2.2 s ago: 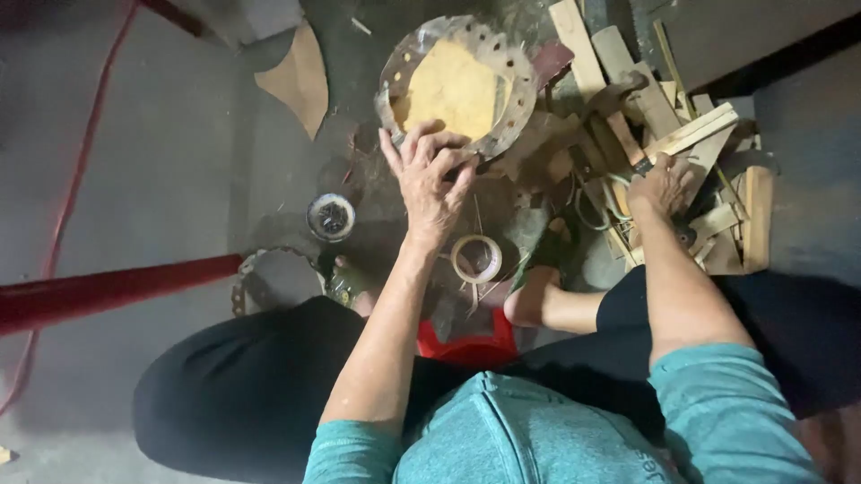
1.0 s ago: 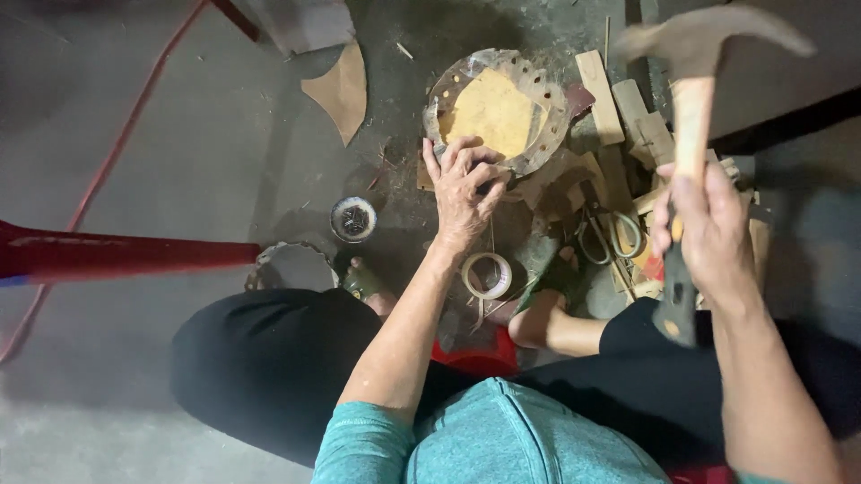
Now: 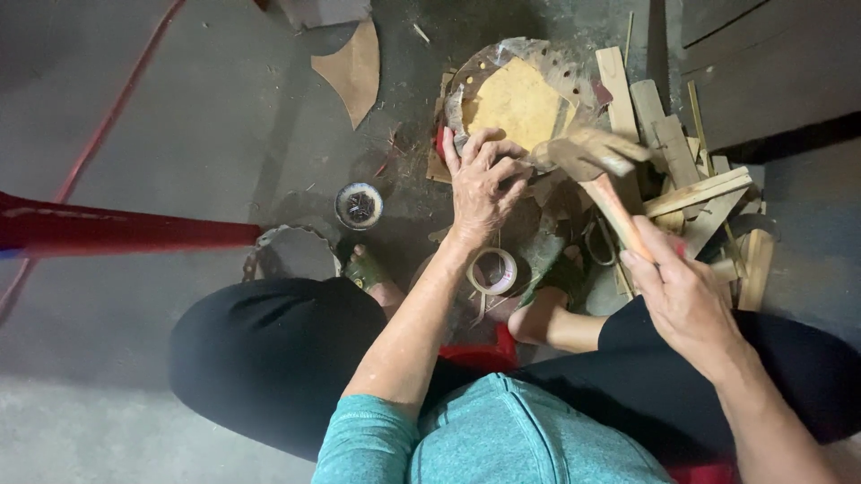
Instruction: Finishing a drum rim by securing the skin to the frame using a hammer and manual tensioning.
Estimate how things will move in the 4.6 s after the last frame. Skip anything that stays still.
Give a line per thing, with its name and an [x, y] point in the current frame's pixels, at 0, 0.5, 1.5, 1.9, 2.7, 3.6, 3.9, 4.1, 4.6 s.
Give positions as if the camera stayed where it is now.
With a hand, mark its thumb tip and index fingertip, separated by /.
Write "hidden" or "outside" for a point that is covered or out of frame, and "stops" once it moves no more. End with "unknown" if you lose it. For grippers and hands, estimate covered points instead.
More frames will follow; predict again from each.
claw hammer with wooden handle: [619, 219] [631, 223] [612, 225] [611, 229] [613, 229] [614, 222] [660, 238] [647, 254] [625, 223]
right hand: [631, 263]/[637, 219] [636, 263]/[643, 221] [617, 259]/[623, 219] [616, 265]/[623, 224] [617, 267]/[627, 226] [622, 263]/[629, 224] [655, 263]/[646, 276] [640, 240]/[628, 216] [613, 223]/[609, 177]

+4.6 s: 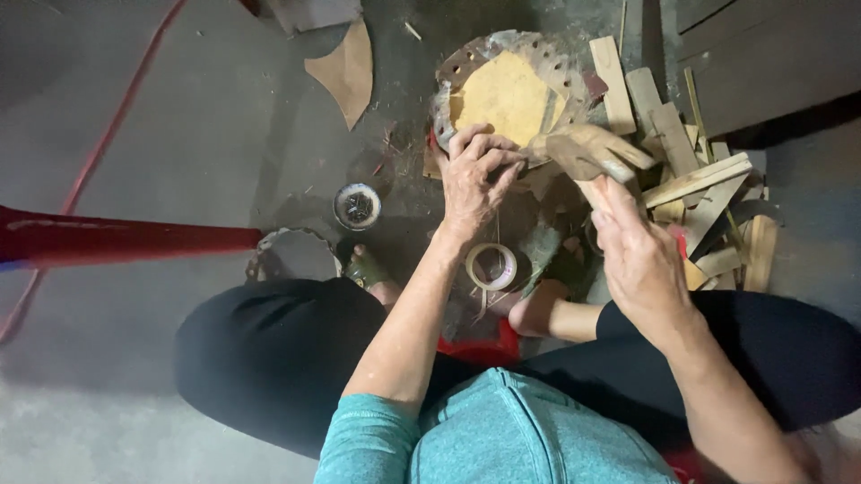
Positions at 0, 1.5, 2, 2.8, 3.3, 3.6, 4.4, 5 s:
claw hammer with wooden handle: [613, 215] [607, 213] [595, 212] [593, 213] [612, 210] [613, 214] [604, 214] [620, 217]
right hand: [602, 216]/[596, 170] [594, 219]/[585, 179] [579, 212]/[572, 179] [571, 208]/[566, 176] [594, 205]/[590, 166] [604, 216]/[599, 183] [592, 211]/[587, 176] [601, 218]/[592, 177]

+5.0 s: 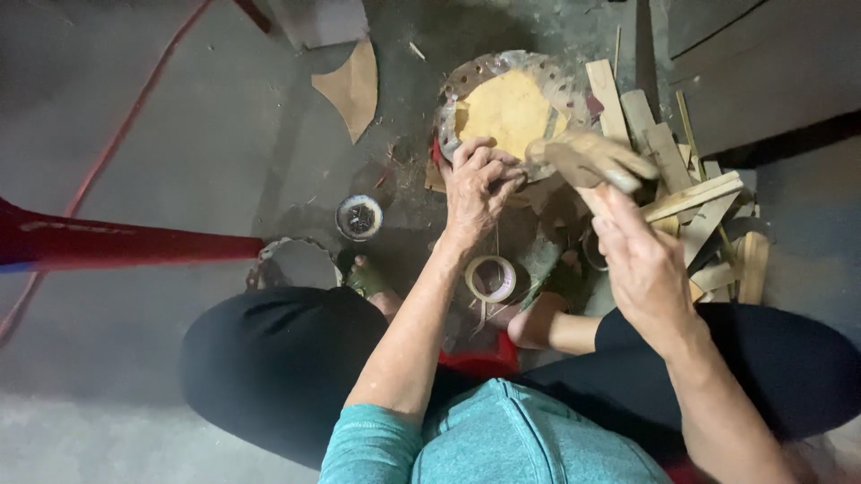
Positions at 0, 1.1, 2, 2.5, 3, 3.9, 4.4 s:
claw hammer with wooden handle: [622, 229] [597, 227] [616, 229] [621, 235] [604, 234] [634, 235] [607, 228]
right hand: [604, 229]/[594, 190] [584, 226]/[579, 190] [600, 225]/[595, 188] [608, 219]/[608, 184] [587, 225]/[585, 190] [622, 212]/[622, 177] [589, 219]/[589, 183]

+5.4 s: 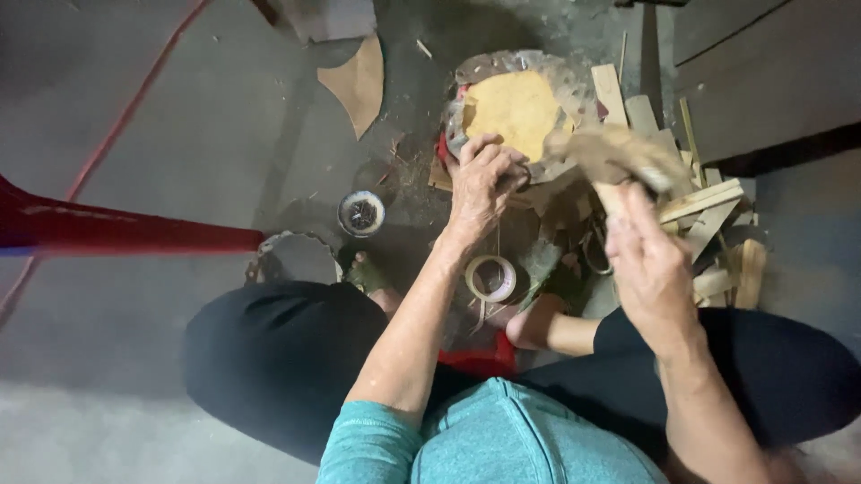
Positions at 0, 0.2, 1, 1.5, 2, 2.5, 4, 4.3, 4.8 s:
claw hammer with wooden handle: [632, 235] [596, 232] [610, 234] [608, 226] [608, 228] [618, 232] [609, 227] [620, 231] [604, 226]
right hand: [615, 224]/[619, 182] [581, 226]/[580, 190] [592, 215]/[591, 195] [591, 208]/[584, 176] [595, 204]/[594, 167] [605, 209]/[600, 174] [588, 203]/[593, 172] [608, 206]/[611, 174] [590, 204]/[593, 169]

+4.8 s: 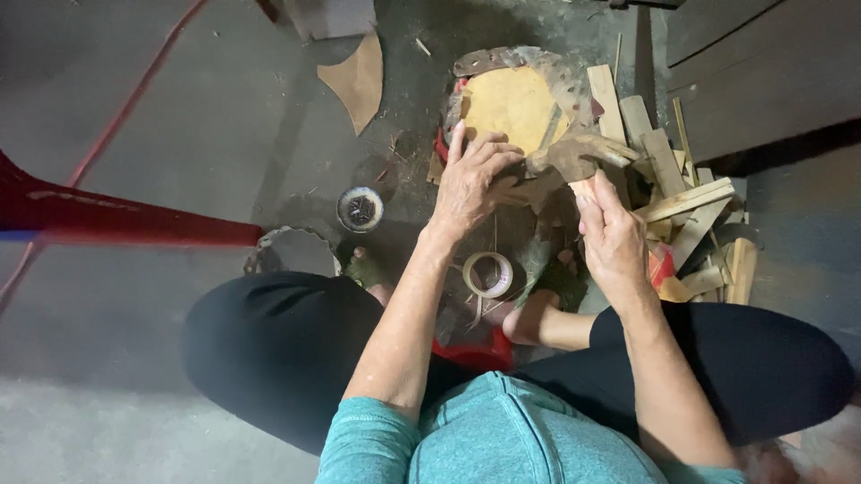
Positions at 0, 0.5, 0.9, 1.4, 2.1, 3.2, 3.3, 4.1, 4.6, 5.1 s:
claw hammer with wooden handle: [599, 219] [597, 218] [600, 217] [604, 217] [604, 217] [622, 219] [607, 221] [595, 224] [597, 222] [602, 224]
right hand: [585, 198]/[588, 163] [586, 201]/[587, 167] [586, 197]/[585, 164] [590, 195]/[591, 165] [595, 194]/[595, 164] [609, 194]/[615, 159] [593, 201]/[601, 169] [581, 200]/[582, 171] [583, 198]/[586, 170] [588, 198]/[591, 172]

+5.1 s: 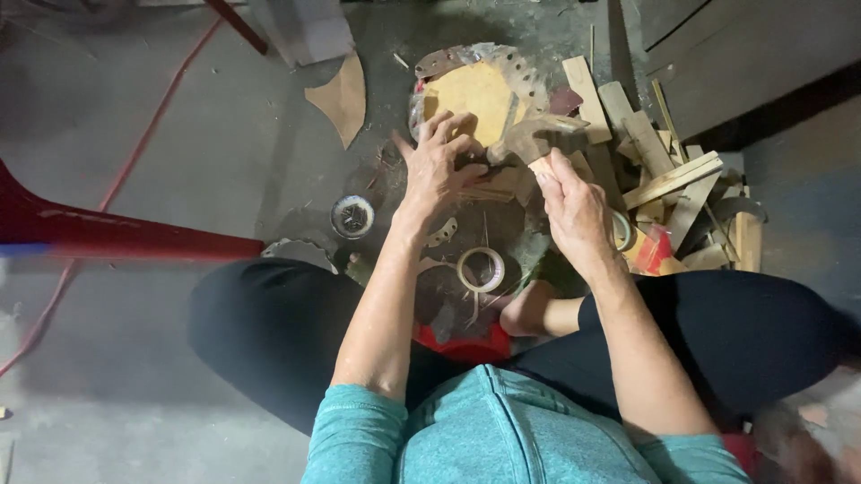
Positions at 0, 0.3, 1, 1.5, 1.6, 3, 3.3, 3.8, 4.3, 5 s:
claw hammer with wooden handle: [562, 199] [564, 198] [585, 217] [572, 254] [572, 254] [510, 237] stops
right hand: [545, 175]/[548, 151] [548, 175]/[548, 150] [586, 151]/[577, 148] [566, 201]/[572, 207] [569, 206]/[572, 211] [490, 155]/[493, 154] [489, 151]/[494, 147] [482, 146]/[487, 144] [483, 154]/[487, 153] [587, 152]/[591, 137]

